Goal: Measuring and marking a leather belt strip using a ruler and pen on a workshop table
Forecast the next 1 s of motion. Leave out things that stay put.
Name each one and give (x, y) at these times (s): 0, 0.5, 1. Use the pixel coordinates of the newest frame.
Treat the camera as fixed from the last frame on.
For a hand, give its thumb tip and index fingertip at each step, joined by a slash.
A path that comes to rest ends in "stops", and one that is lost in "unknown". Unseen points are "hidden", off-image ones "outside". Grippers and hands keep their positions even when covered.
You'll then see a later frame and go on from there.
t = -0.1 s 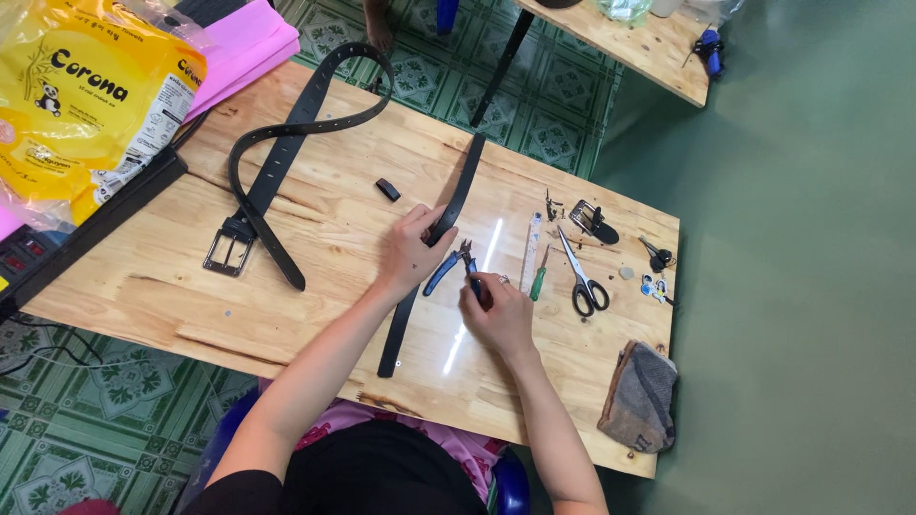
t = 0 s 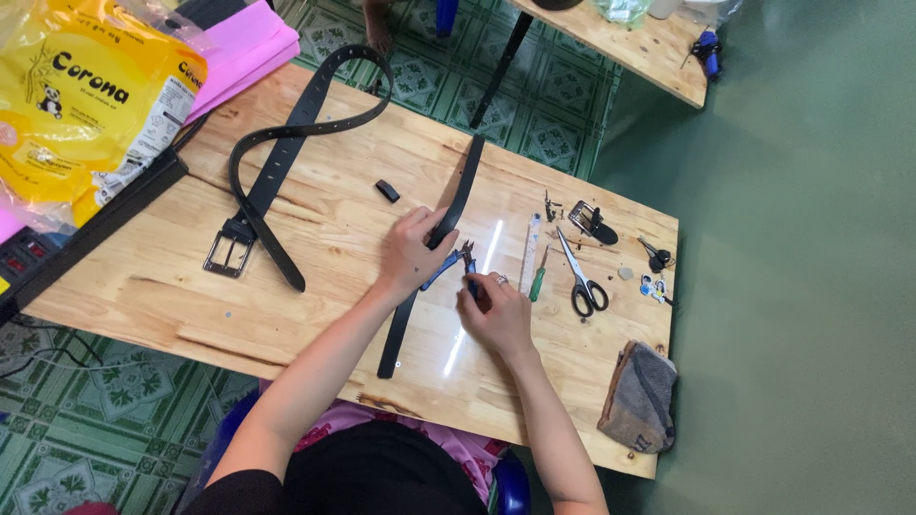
black leather strap without buckle: (432, 240) (432, 242) (440, 260)
right hand: (461, 291)/(466, 279) (465, 295)/(465, 279) (470, 290)/(475, 263)

